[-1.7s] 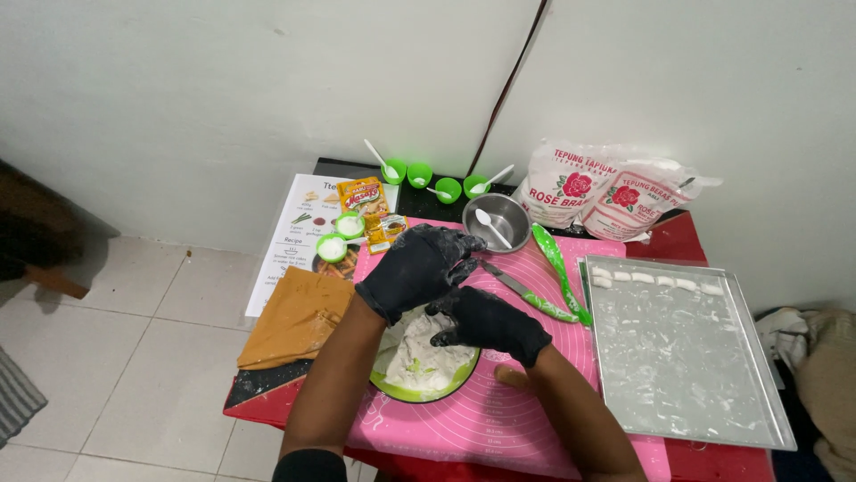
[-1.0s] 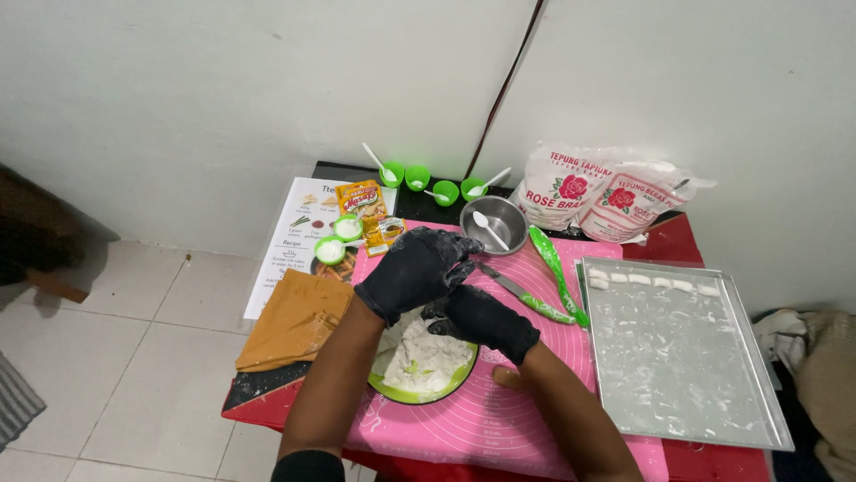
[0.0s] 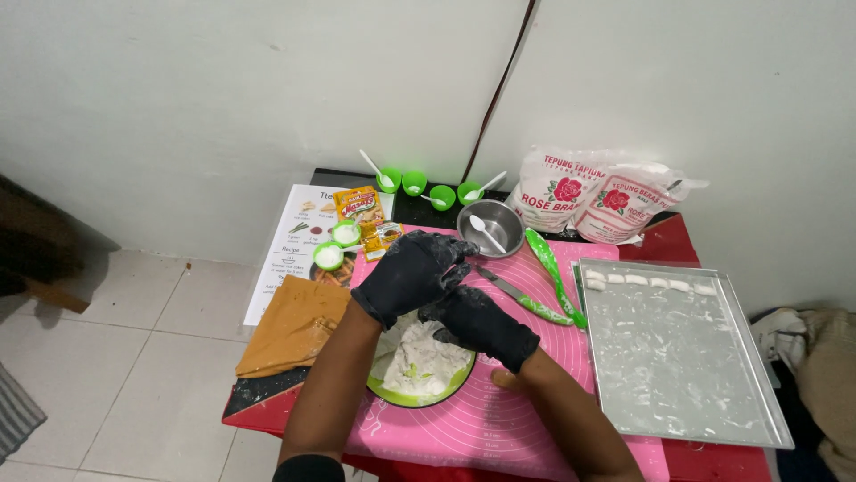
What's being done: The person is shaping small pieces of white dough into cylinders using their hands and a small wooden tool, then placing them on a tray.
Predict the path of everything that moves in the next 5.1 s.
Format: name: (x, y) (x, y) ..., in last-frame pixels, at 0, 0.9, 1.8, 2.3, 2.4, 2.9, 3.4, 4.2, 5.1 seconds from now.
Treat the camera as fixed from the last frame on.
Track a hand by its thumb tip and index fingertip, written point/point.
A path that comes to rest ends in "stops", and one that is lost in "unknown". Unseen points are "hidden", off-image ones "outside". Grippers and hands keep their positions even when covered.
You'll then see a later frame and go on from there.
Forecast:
small white dough piece: hidden hidden hidden hidden hidden (445, 320) (470, 276) hidden hidden
left hand: (464, 267)/(470, 249) (466, 268)/(469, 251) (464, 258)/(462, 237) (469, 271)/(469, 253) (467, 270)/(468, 251) (471, 266)/(471, 244) (459, 213)/(504, 219) (457, 213)/(473, 209) (428, 211)/(471, 197)
right hand: (430, 338)/(423, 310) (433, 356)/(428, 327) (435, 341)/(431, 320) (436, 340)/(431, 311) (437, 340)/(432, 310) (435, 335)/(433, 317) (458, 290)/(472, 261) (458, 302)/(456, 277) (459, 306)/(456, 280)

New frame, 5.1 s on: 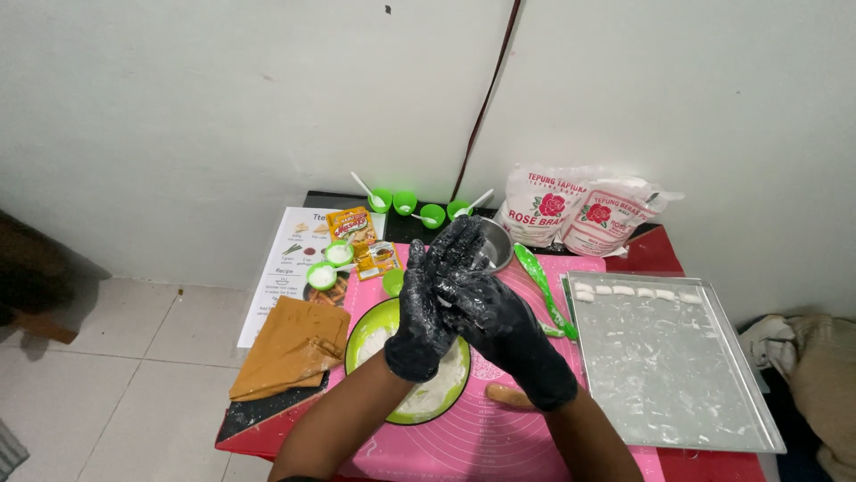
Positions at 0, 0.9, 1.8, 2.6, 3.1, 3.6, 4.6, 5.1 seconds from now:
small white dough piece: hidden (448, 286) hidden hidden (432, 276) (430, 271) hidden hidden
left hand: (418, 231)/(458, 217) (450, 236)/(466, 225) (417, 233)/(443, 244) (418, 235)/(429, 267) (428, 236)/(454, 246) (424, 228)/(448, 224) (461, 253)/(475, 209) (474, 251)/(480, 213)
right hand: (451, 323)/(447, 298) (470, 308)/(460, 285) (481, 305)/(482, 272) (487, 304)/(486, 278) (489, 298)/(494, 271) (479, 297)/(479, 276) (446, 254)/(447, 218) (484, 272)/(481, 229)

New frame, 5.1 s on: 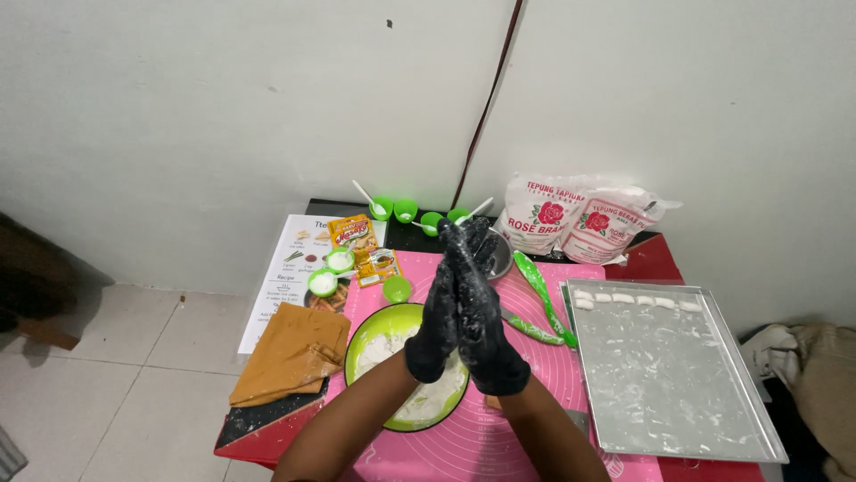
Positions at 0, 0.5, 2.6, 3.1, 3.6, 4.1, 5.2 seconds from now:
left hand: (472, 261)/(478, 222) (412, 271)/(408, 245) (451, 285)/(437, 248) (437, 257)/(471, 247) (473, 274)/(464, 244) (439, 308)/(430, 252) (426, 277)/(440, 231)
right hand: (482, 281)/(479, 239) (489, 283)/(479, 263) (482, 302)/(457, 232) (442, 276)/(454, 236) (444, 299)/(442, 244) (425, 297)/(449, 244) (450, 291)/(470, 227)

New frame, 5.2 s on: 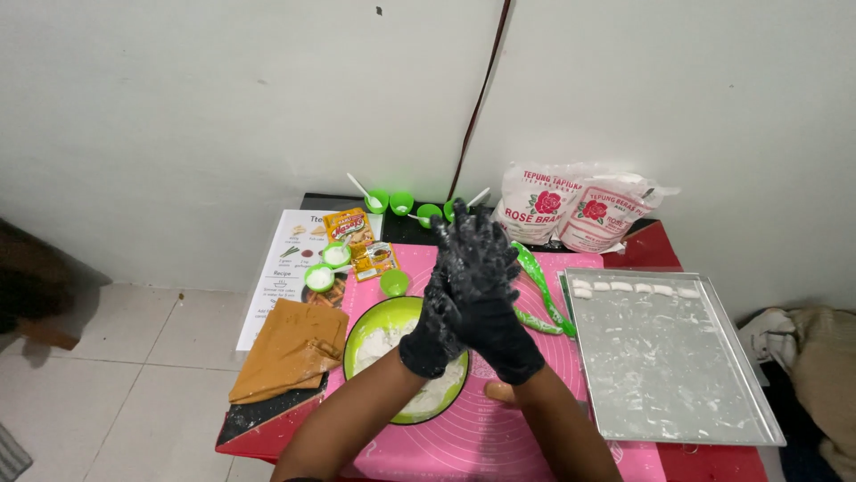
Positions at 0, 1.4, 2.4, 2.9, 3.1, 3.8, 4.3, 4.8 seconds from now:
left hand: (420, 270)/(434, 223) (422, 315)/(399, 248) (438, 270)/(464, 244) (433, 242)/(486, 245) (411, 299)/(387, 258) (435, 365)/(396, 263) (417, 343)/(400, 268) (434, 250)/(490, 252)
right hand: (446, 283)/(464, 218) (425, 282)/(434, 225) (450, 273)/(445, 215) (442, 282)/(455, 211) (424, 303)/(444, 215) (431, 296)/(445, 221) (412, 329)/(419, 251) (470, 275)/(484, 222)

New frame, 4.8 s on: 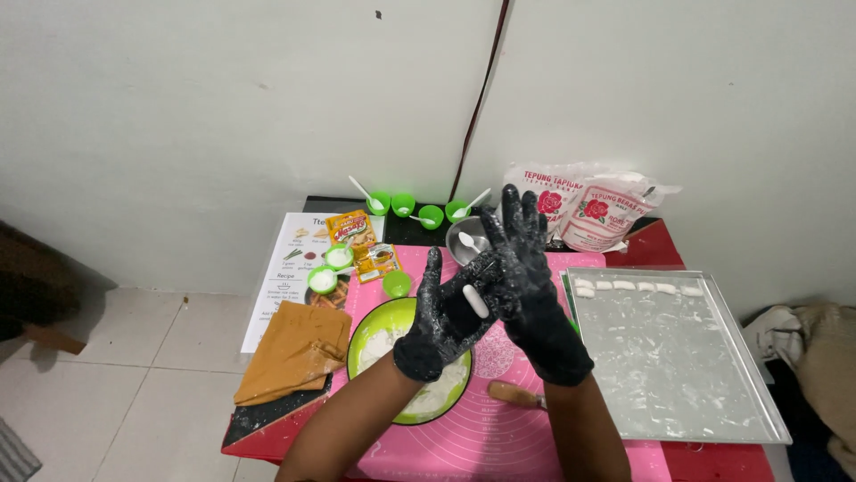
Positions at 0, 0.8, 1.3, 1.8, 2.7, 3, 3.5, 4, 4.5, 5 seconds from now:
small white dough piece: (475, 301) (474, 293) (430, 270) (451, 288) (517, 373) stops
metal scraper with wooden handle: (518, 395) (518, 395) (518, 395) (518, 395) (518, 395) (518, 395) (519, 398) (564, 353) stops
left hand: (434, 251)/(490, 251) (431, 249)/(480, 249) (371, 236)/(422, 213) (442, 275)/(439, 250) (469, 277)/(482, 240) (468, 279)/(483, 240) (468, 279)/(488, 241) (468, 279)/(488, 242) (472, 283)/(492, 244) (473, 285)/(492, 247)
right hand: (470, 274)/(483, 222) (446, 286)/(456, 222) (427, 294)/(438, 262) (445, 290)/(449, 265) (524, 381)/(512, 362) (532, 385)/(523, 358) (532, 416)/(519, 379) (551, 362)/(555, 343) stops

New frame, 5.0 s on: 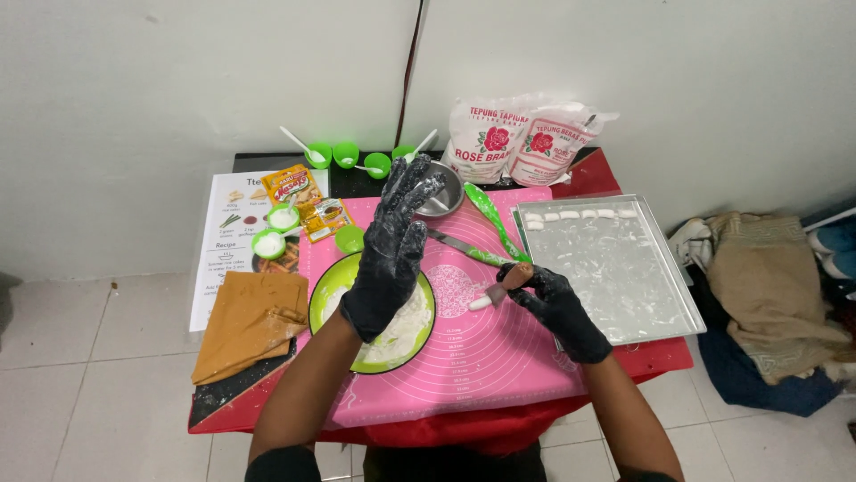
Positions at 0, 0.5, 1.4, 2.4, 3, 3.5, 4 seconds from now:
metal scraper with wooden handle: (512, 280) (504, 281) (496, 284) (501, 338) stops
right hand: (504, 289)/(504, 276) (491, 292)/(495, 280) (481, 296)/(486, 283) (482, 320)/(470, 295) (475, 323)/(461, 300) (493, 312)/(488, 295) (580, 242)/(581, 224)

